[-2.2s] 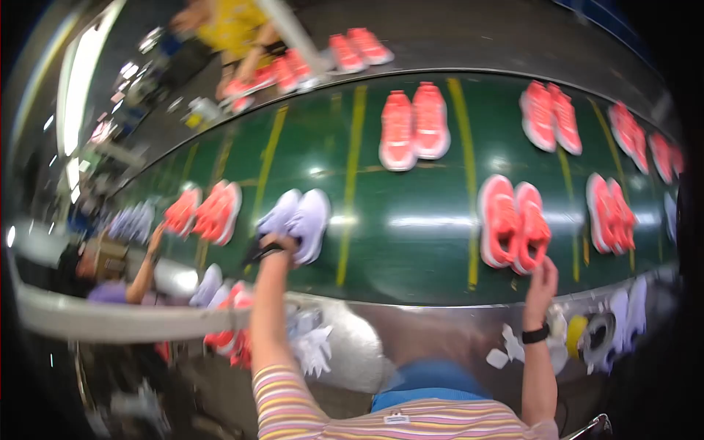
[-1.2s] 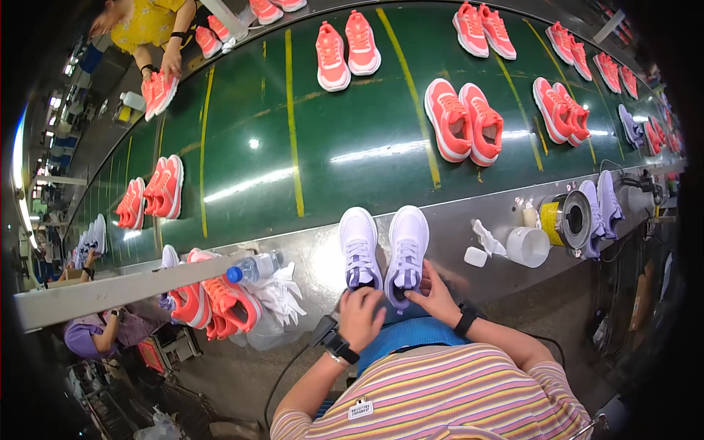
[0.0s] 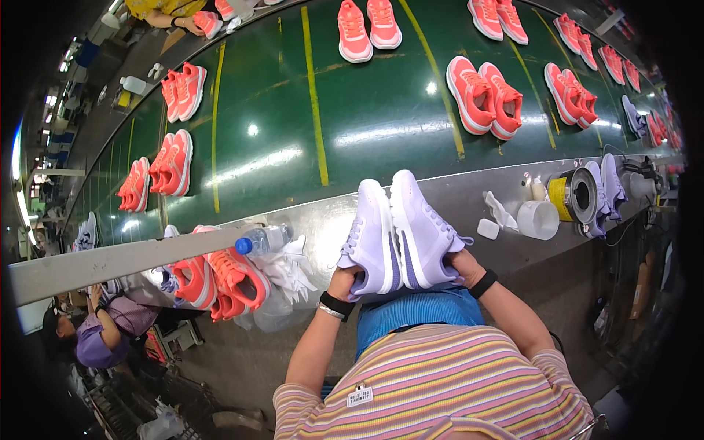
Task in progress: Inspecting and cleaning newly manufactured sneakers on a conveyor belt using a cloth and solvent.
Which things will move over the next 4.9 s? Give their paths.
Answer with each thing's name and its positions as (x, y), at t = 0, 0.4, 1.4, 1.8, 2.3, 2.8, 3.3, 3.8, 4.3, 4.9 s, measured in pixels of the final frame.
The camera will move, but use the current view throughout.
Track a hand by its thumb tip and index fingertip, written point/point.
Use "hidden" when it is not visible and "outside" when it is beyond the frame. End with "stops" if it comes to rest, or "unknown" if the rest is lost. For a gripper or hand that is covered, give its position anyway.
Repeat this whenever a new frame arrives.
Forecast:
lavender sneaker (left shoe): (372, 240) (368, 243) (365, 280) (374, 278) (372, 284) (372, 286) (373, 286) (370, 285) (368, 286) (363, 278)
white cleaning cloth: (499, 211) (499, 211) (482, 204) (420, 268) (380, 283) (378, 286) (376, 290) (371, 278) (368, 287) (404, 282)
left hand: (363, 267)/(363, 248) (356, 265)/(362, 255) (351, 297)/(357, 286) (364, 296)/(371, 292) (364, 303)/(371, 291) (365, 301)/(372, 293) (365, 301)/(372, 294) (364, 301)/(370, 292) (362, 300)/(368, 290) (354, 288)/(363, 277)
right hand: (436, 246)/(427, 238) (432, 253)/(422, 243) (483, 206)/(485, 198) (419, 271)/(418, 267) (374, 287)/(375, 280) (376, 288)/(374, 283) (378, 292)/(378, 288) (372, 277)/(376, 275) (371, 288)/(369, 287) (408, 280)/(409, 276)

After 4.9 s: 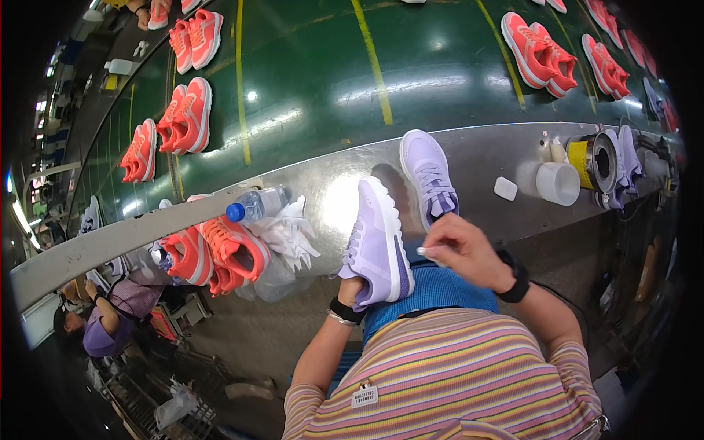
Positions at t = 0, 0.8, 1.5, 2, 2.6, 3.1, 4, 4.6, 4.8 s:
lavender sneaker (left shoe): (377, 244) (379, 252) (371, 229) (378, 219) (375, 211) (379, 207) (380, 211) (379, 200) (377, 196)
lavender sneaker (right shoe): (429, 178) (429, 178) (429, 178) (434, 195) (445, 198) (439, 195) (442, 198) (444, 184) (445, 180)
white cleaning cloth: (426, 253) (389, 250) (523, 163) (527, 177) stops
left hand: (367, 256)/(377, 243) (373, 272)/(378, 255) (361, 250)/(364, 236) (364, 239)/(369, 231) (366, 248)/(349, 210) (380, 246)/(347, 214) (349, 204)/(363, 206) (349, 190)/(366, 194) (348, 187)/(366, 190)
right hand: (431, 251)/(431, 247) (393, 255)/(392, 252) (512, 177)/(515, 154) (446, 216)/(442, 186) (454, 220)/(465, 178) (458, 229)/(463, 184) (460, 182)/(446, 180) (469, 163)/(451, 163) (470, 160)/(452, 159)

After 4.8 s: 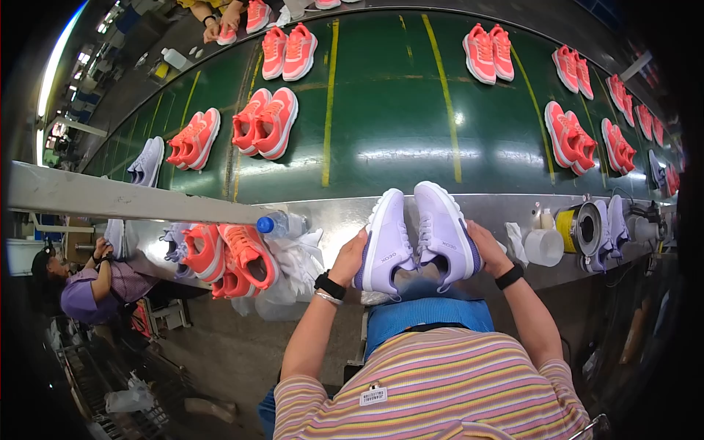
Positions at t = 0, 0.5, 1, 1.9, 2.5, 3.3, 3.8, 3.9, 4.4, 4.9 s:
lavender sneaker (left shoe): (384, 243) (387, 245) (389, 223) (393, 228) (402, 264) (412, 326) (402, 313) (393, 278) (403, 240) (501, 126)
lavender sneaker (right shoe): (444, 233) (443, 233) (455, 215) (442, 233) (451, 235) (451, 235) (451, 235) (451, 235) (440, 228) (526, 123)
white cleaning cloth: (516, 243) (516, 243) (516, 243) (516, 243) (504, 235) (462, 295) (477, 287) (502, 250) (487, 251) (487, 251)
coral sneaker (left shoe): (250, 121) (250, 121) (250, 121) (250, 121) (250, 121) (250, 121) (250, 121) (250, 121) (250, 121) (288, 95)
coral sneaker (right shoe): (277, 123) (277, 123) (277, 123) (277, 123) (277, 123) (277, 123) (277, 123) (277, 123) (277, 123) (319, 97)
left hand: (362, 230)/(375, 237) (364, 233)/(376, 235) (361, 214)/(383, 216) (375, 216)/(394, 214) (379, 250)/(391, 253) (409, 314)/(413, 310) (383, 302)/(394, 298) (371, 269)/(388, 268) (389, 256)/(389, 249) (320, 170)/(317, 142)
right hand: (468, 222)/(453, 221) (468, 222)/(454, 220) (479, 206)/(459, 207) (450, 234)/(439, 234) (504, 234)/(507, 228) (452, 305)/(451, 299) (482, 277)/(482, 274) (498, 252)/(499, 244) (426, 291)/(419, 275) (515, 163)/(515, 149)

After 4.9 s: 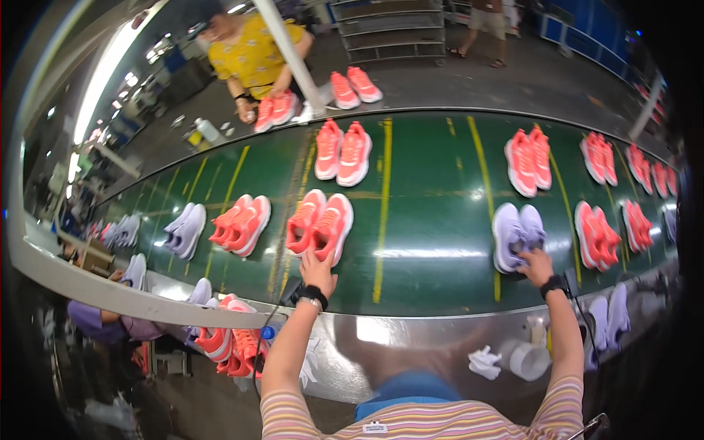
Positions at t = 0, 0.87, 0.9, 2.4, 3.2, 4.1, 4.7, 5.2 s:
lavender sneaker (left shoe): (507, 236) (525, 237) stops
lavender sneaker (right shoe): (531, 231) (548, 247) stops
white cleaning cloth: (484, 362) (484, 362) (484, 362) (484, 362) (484, 362) (484, 362) (469, 359) (502, 380)
coral sneaker (left shoe): (305, 222) (368, 332) (369, 338) (366, 365) (354, 362) (361, 362) (353, 360) (353, 360)
coral sneaker (right shoe): (332, 228) (402, 348) (402, 354) (416, 373) (419, 377) (410, 366) (408, 372) (402, 373)
left hand: (332, 280)/(331, 254) (376, 388)/(374, 374) (379, 395)/(378, 380) (355, 376)/(362, 364) (339, 375)/(338, 347) (350, 359)/(351, 341) (406, 377)/(387, 346) (398, 377)/(380, 344)
right hand: (518, 273)/(519, 258) outside (481, 422)/(499, 412) (423, 385)/(421, 372) (428, 393)/(443, 366) (425, 364)/(423, 353) (446, 368)/(454, 357) (507, 365)/(508, 364)

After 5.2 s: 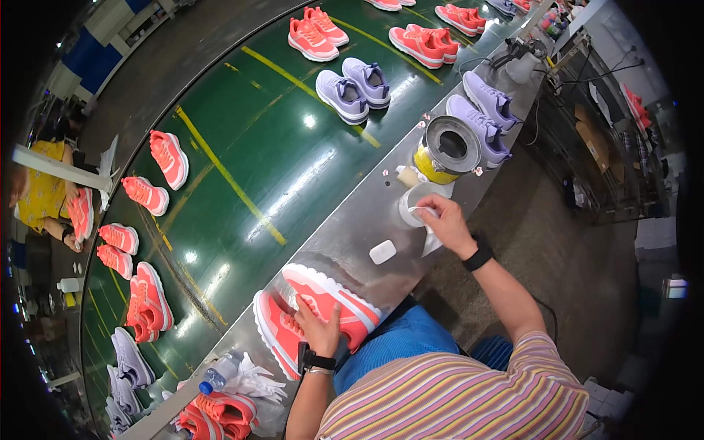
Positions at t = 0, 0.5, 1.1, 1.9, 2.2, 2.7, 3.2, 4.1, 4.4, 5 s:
white cleaning cloth: (428, 229) (398, 245) (358, 264) (342, 262) (341, 261) (340, 261) (339, 257) (381, 277) (371, 310) (386, 328)
left hand: (339, 308)/(295, 296) (339, 310)/(294, 295) (346, 308)/(298, 292) (350, 298)/(308, 285) (350, 299)/(309, 286) (350, 300)/(308, 286) (348, 302)/(307, 288) (339, 310)/(298, 292) (332, 316)/(294, 300) (334, 300)/(296, 278)
right hand: (418, 213)/(418, 212) (421, 206)/(423, 205) (358, 264)/(354, 258) (336, 266)/(338, 263) (334, 268)/(336, 265) (335, 271)/(338, 266) (332, 263)/(330, 260) (379, 279)/(376, 276) (374, 309)/(371, 305) (383, 329)/(382, 327)

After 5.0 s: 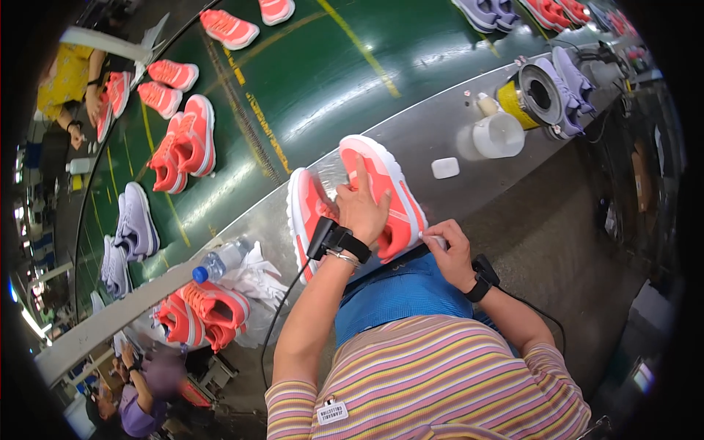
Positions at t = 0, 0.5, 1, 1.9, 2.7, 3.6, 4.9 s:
white cleaning cloth: (433, 240) (423, 219) (418, 232) (457, 162) stops
coral sneaker (left shoe): (308, 220) (308, 220) (308, 220) (308, 220) (300, 208) (320, 111) (313, 50)
coral sneaker (right shoe): (384, 195) (375, 184) (370, 190) (355, 200) (355, 182) (372, 87) (350, 30)
coral sneaker (left shoe): (171, 152) (171, 152) (171, 152) (171, 152) (171, 152) (171, 152) (267, 224)
coral sneaker (right shoe): (198, 135) (198, 135) (198, 135) (198, 135) (198, 135) (198, 135) (315, 199)
left hand: (386, 194)/(354, 156) (382, 176)/(354, 139) (374, 180)/(348, 143) (285, 255)/(269, 239) (272, 212)/(290, 196) (288, 116)/(312, 100) (357, 266)/(342, 244)
right hand: (427, 240)/(427, 237) (415, 216)/(417, 214) (410, 224)/(413, 223) (399, 205)/(395, 177) (377, 156)/(348, 164) (388, 70)/(362, 75) (348, 235)/(359, 189)

